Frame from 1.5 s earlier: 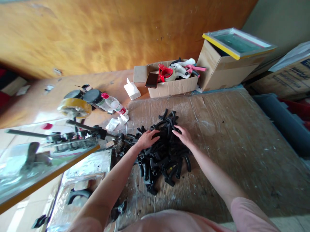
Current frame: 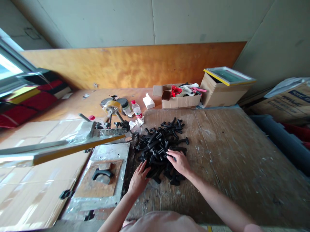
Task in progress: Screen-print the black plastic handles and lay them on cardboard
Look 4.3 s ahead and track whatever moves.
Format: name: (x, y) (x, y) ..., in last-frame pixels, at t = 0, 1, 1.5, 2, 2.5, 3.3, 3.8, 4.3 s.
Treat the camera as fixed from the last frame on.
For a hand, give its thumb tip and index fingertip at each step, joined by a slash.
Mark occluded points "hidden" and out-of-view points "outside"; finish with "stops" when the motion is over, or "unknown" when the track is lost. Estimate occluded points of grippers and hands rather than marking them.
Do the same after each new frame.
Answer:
pile of black plastic handles: (160, 148) (159, 150) (159, 152) (159, 152) (157, 153) (137, 160) stops
yellow-edged printing screen frame: (61, 146) (61, 146) (61, 146) (61, 146) (61, 146) (91, 147) (100, 173) (106, 171)
small squeegee: (85, 131) (85, 131) (85, 131) (85, 131) (85, 131) (85, 131) (85, 131) (91, 162)
left hand: (146, 179)/(150, 169) (147, 178)/(149, 172) (146, 192)/(148, 185) (144, 203)/(148, 197) (71, 199)/(77, 192) outside/(9, 163) (34, 199)/(57, 183) (59, 192)/(72, 181)
right hand: (169, 156)/(166, 152) (175, 131)/(175, 129) (170, 151)/(171, 146) (165, 165)/(171, 159) (164, 165)/(169, 165) (79, 198)/(77, 183) (108, 158)/(109, 152) (91, 165)/(94, 162)

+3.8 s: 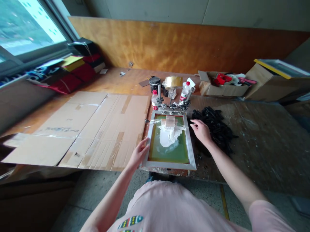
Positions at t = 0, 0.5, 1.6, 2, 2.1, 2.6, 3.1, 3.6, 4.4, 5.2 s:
yellow-edged printing screen frame: (169, 139) (168, 139) (169, 140) (177, 107) (178, 101) (172, 102) (172, 102) (177, 103) (168, 139) (169, 139)
small squeegee: (170, 122) (171, 128) (169, 123) hidden hidden hidden hidden hidden (168, 130) (168, 122)
black plastic handle: (172, 139) (172, 139) (172, 139) (172, 139) (170, 139) (142, 138) (132, 148) stops
black plastic handle: hidden hidden hidden hidden hidden hidden (186, 133) (167, 140) hidden hidden
left hand: (149, 145)/(148, 139) (150, 146)/(149, 141) (149, 145)/(147, 139) (135, 105)/(145, 106) (136, 104)/(144, 104) (145, 142)/(145, 148) (136, 137)/(133, 142) (138, 103)/(146, 111) (151, 143)/(149, 138) (150, 141)/(148, 135)
right hand: (191, 126)/(189, 121) (171, 130)/(172, 128) (169, 126)/(168, 117) (180, 132)/(182, 133) (174, 139)/(177, 138) (186, 141)/(183, 139) (190, 137)/(187, 132) (165, 144)/(163, 137) (169, 133)/(169, 131) (169, 127)/(168, 118)

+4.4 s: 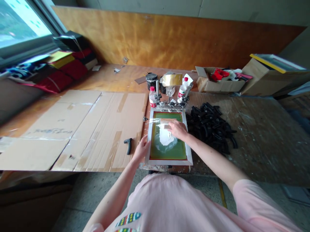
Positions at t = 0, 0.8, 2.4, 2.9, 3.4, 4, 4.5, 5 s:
yellow-edged printing screen frame: (168, 137) (169, 137) (176, 97) (172, 129) (168, 137) (168, 136) (179, 103) (179, 96)
small squeegee: (168, 127) (169, 119) hidden (170, 108) (167, 130) (170, 136) (170, 94) (170, 94)
black plastic handle: hidden hidden (168, 137) hidden hidden hidden (171, 137) (153, 144)
left hand: (151, 142)/(148, 136) (150, 139)/(148, 133) (132, 120)/(133, 125) (138, 122)/(147, 125) (150, 140)/(148, 135) (150, 139)/(148, 136) (135, 101)/(145, 104) (156, 143)/(159, 149)
right hand: (169, 130)/(168, 128) (169, 124)/(167, 115) (171, 138)/(166, 137) (179, 139)/(176, 139) (169, 134)/(168, 133) (168, 139)/(165, 136) (183, 123)/(185, 126) (161, 148)/(163, 148)

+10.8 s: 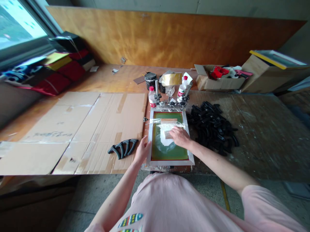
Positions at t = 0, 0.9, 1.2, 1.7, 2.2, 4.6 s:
yellow-edged printing screen frame: (170, 137) (171, 136) (179, 100) stops
small squeegee: (169, 134) (170, 118) hidden hidden hidden (176, 117)
black plastic handle: hidden hidden (173, 137) (148, 145) (109, 156) (105, 97)
left hand: (151, 142)/(148, 137) (147, 136)/(147, 133) (136, 104)/(145, 105) (152, 146)/(154, 149) (114, 154)/(116, 162) (123, 114)/(118, 111)
right hand: (172, 135)/(171, 136) (177, 116)/(176, 108) (182, 129)/(184, 130) (166, 147)/(165, 146) (201, 136)/(203, 130) unknown

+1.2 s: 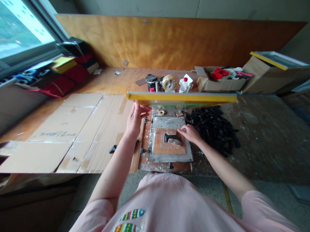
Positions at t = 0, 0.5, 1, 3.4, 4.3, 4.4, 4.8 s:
yellow-edged printing screen frame: (177, 101) (176, 99) (176, 99) (176, 99) (172, 135) (170, 137) (170, 136)
small squeegee: hidden hidden hidden (174, 116) (174, 116) (174, 116) (167, 135)
black plastic handle: (172, 137) (148, 145) (110, 155) (107, 98) stops
left hand: (136, 104)/(145, 105) (151, 145)/(154, 148) (115, 153)/(117, 161) (125, 114)/(120, 112) (145, 131)/(148, 130) (149, 138)/(147, 133) (151, 141)/(149, 136)
right hand: (181, 129)/(184, 130) (166, 147)/(165, 146) (201, 137)/(203, 131) unknown

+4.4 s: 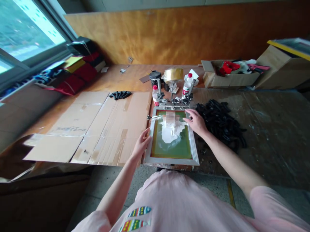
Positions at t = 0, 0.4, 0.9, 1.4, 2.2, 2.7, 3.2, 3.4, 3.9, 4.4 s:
yellow-edged printing screen frame: (171, 135) (171, 134) (170, 134) (172, 118) (175, 96) (175, 96) (175, 96) (177, 96) (170, 135) (170, 134)
small squeegee: (170, 119) (166, 133) (168, 139) (169, 102) hidden hidden hidden hidden (167, 120) (170, 135)
black plastic handle: hidden hidden hidden (172, 136) (143, 135) (132, 135) (131, 138) stops
black plastic handle: hidden hidden hidden hidden hidden (180, 131) (169, 134) (176, 134) hidden hidden
left hand: (150, 136)/(149, 131) (152, 138)/(151, 134) (152, 137)/(151, 134) (141, 112)/(145, 113) unknown
right hand: (185, 118)/(185, 112) (170, 135)/(171, 135) (171, 139)/(169, 139) (193, 112)/(194, 113) (199, 131)/(201, 130) (186, 132)/(182, 128) (168, 138)/(166, 132) (165, 149)/(162, 140) (175, 120)/(175, 111) (174, 138)/(171, 138)

